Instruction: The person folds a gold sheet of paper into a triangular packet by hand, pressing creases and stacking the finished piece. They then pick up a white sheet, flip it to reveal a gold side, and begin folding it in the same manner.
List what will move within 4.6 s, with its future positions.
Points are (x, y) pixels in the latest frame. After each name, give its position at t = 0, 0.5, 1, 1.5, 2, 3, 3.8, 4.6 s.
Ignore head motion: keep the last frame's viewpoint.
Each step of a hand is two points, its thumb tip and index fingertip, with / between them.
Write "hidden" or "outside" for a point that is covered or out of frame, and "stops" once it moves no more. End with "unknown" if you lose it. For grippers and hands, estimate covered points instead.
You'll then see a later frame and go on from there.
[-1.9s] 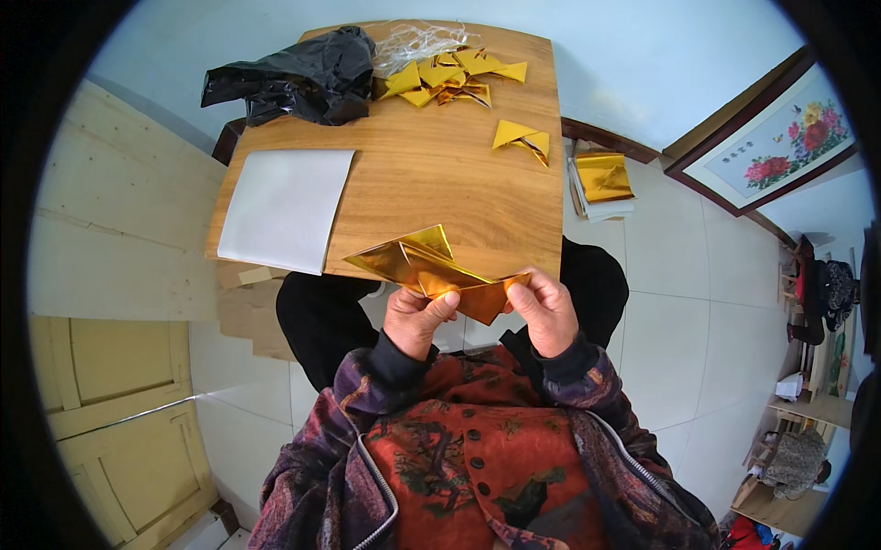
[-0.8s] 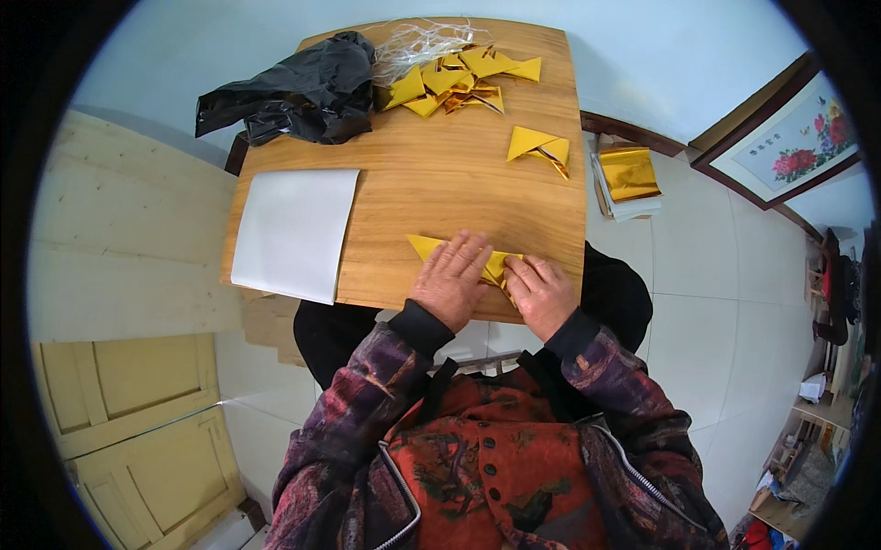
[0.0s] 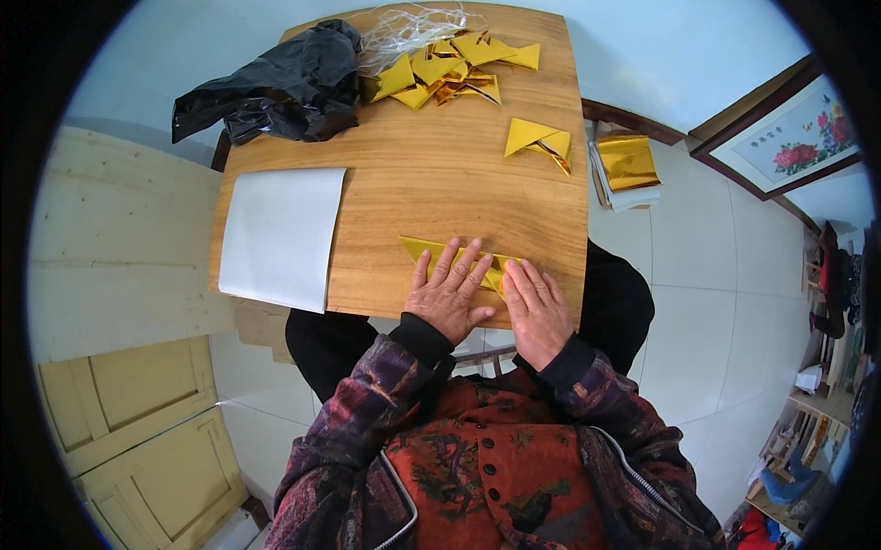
folded gold foil paper: (468, 264) (468, 263) (467, 264) (467, 266) (462, 264) (474, 259) (471, 255) (464, 282)
left hand: (493, 310)/(486, 255) (480, 300)/(480, 253) (472, 292)/(479, 259) (470, 292)/(479, 259) (466, 290)/(474, 258) (469, 280)/(478, 249) (478, 281)/(470, 241) (437, 307)/(453, 269)
right hand: (514, 307)/(507, 277) (512, 302)/(508, 270) (504, 301)/(507, 270) (496, 309)/(504, 268) (473, 326)/(491, 266) (518, 351)/(525, 294) (482, 307)/(490, 252) (496, 314)/(491, 283)

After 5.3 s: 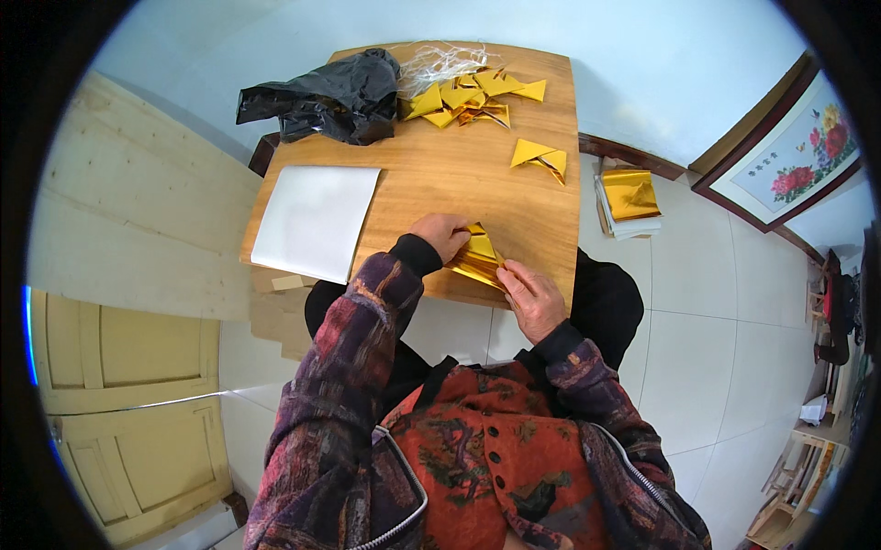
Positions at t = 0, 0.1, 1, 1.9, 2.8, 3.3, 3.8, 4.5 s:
folded gold foil paper: (476, 256) (477, 255) (441, 286) (453, 277) (479, 294) (482, 271) (484, 271) (485, 264)
left hand: (466, 236)/(467, 231) (459, 228)/(462, 213) (439, 268)/(450, 256) (476, 302)/(477, 288) (452, 264)/(462, 255) (476, 269)/(487, 234) (476, 285)/(488, 238) (478, 283)/(488, 231)
right hand: (508, 292)/(502, 271) (513, 289)/(505, 268) (500, 315)/(490, 295) (497, 305)/(499, 299) (497, 287)/(493, 276) (502, 273)/(496, 261) (499, 307)/(483, 282) (508, 314)/(491, 290)

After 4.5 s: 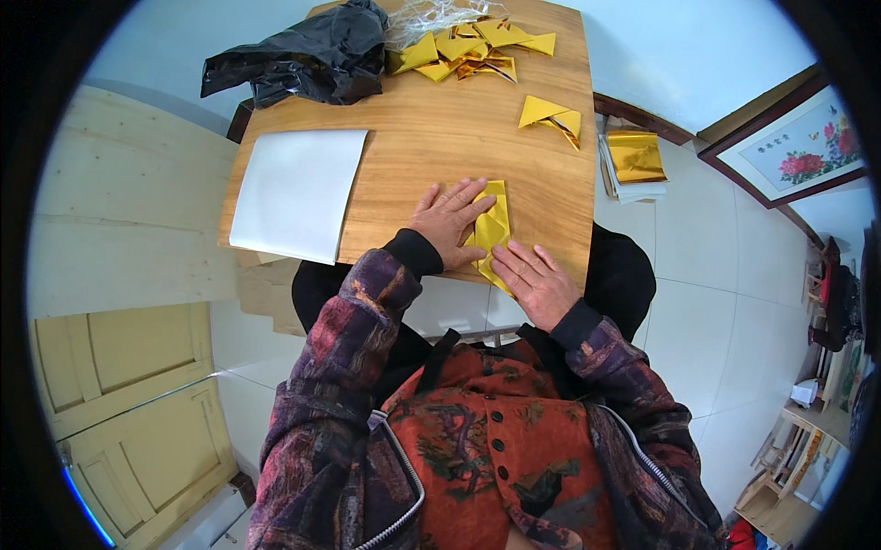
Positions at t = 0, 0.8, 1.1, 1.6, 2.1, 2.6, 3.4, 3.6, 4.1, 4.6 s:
folded gold foil paper: (489, 234) (491, 234) (490, 233) (491, 215) (492, 215) (490, 242) stops
left hand: (481, 255)/(491, 198) (477, 255)/(492, 200) (479, 250)/(491, 199) (480, 227)/(490, 179) (480, 225)/(490, 176) (479, 260)/(491, 206) (476, 269)/(492, 220) (474, 269)/(491, 222) (473, 269)/(493, 225) (469, 261)/(492, 224)
right hand: (513, 289)/(496, 264) (517, 289)/(507, 272) (516, 290)/(501, 267) (525, 298)/(511, 250) (538, 325)/(518, 285) (529, 288)/(507, 259) (518, 288)/(508, 274) (513, 263)/(518, 269) (513, 248)/(520, 255) (508, 245)/(521, 242)

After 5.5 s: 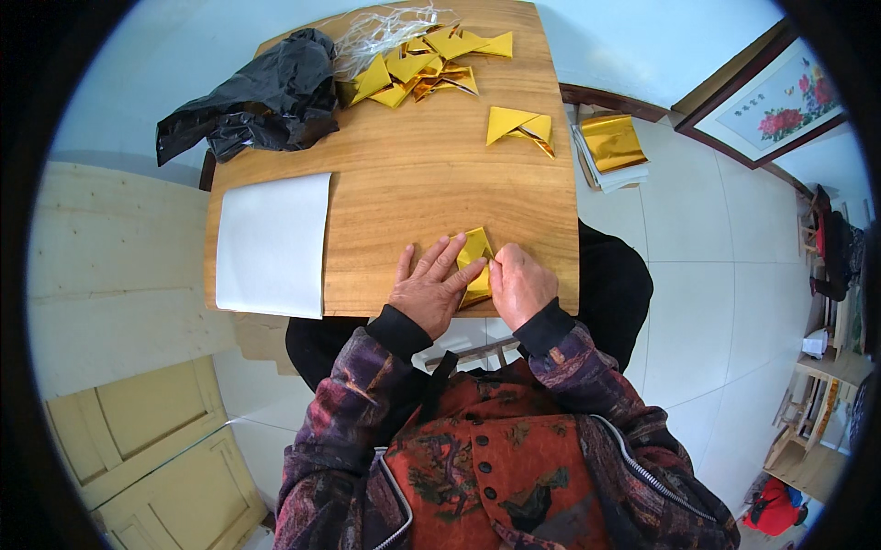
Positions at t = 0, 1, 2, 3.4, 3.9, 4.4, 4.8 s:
right hand: (494, 263)/(503, 265) (509, 280)/(512, 263) (494, 325)/(489, 273) (493, 319)/(484, 275) (525, 320)/(530, 278) (520, 313)/(517, 275) (521, 282)/(526, 273)

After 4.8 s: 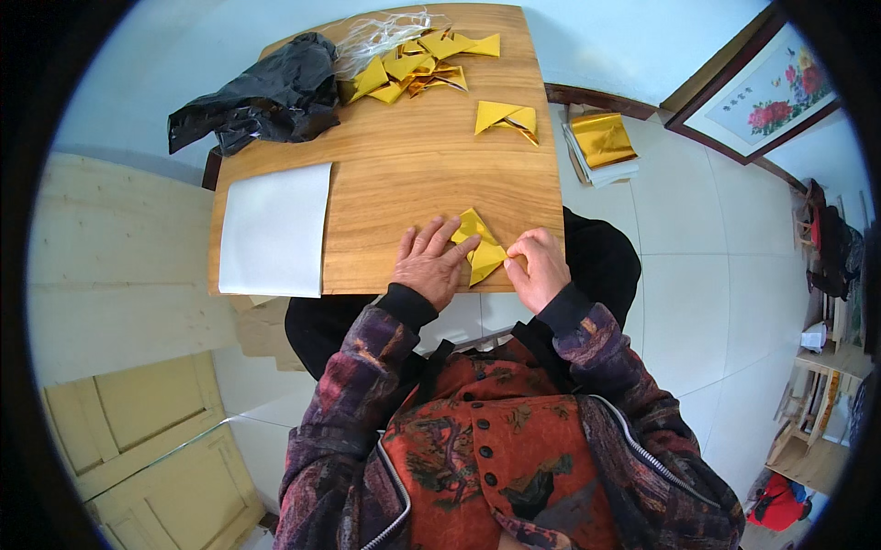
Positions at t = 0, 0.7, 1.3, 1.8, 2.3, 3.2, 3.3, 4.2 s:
right hand: (511, 263)/(515, 255) (507, 253)/(520, 259) (489, 301)/(486, 257) (486, 320)/(479, 266) (484, 319)/(480, 265) (493, 308)/(475, 269) (496, 306)/(474, 270) (478, 326)/(477, 270)

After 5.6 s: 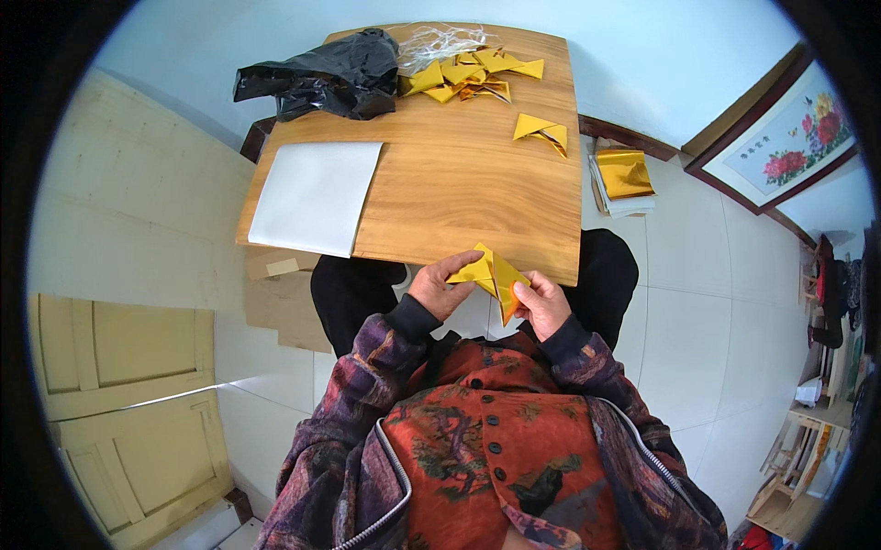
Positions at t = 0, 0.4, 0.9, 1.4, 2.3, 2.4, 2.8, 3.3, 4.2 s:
folded gold foil paper: (491, 278) (500, 282) (502, 280) (485, 257) (497, 224) stops
left hand: (471, 285)/(478, 251) (475, 276)/(475, 256) (479, 275)/(477, 259) (462, 264)/(463, 249) (493, 242)/(491, 205) (494, 242)/(493, 206) (495, 244)/(501, 209) (498, 255)/(503, 215) (499, 256)/(504, 215)
right hand: (515, 281)/(509, 279) (526, 270)/(521, 272) (517, 272)/(523, 279) (517, 249)/(514, 242) (510, 241)/(514, 210) (501, 270)/(509, 216) (499, 293)/(507, 223) (506, 297)/(510, 228) (514, 295)/(518, 239)

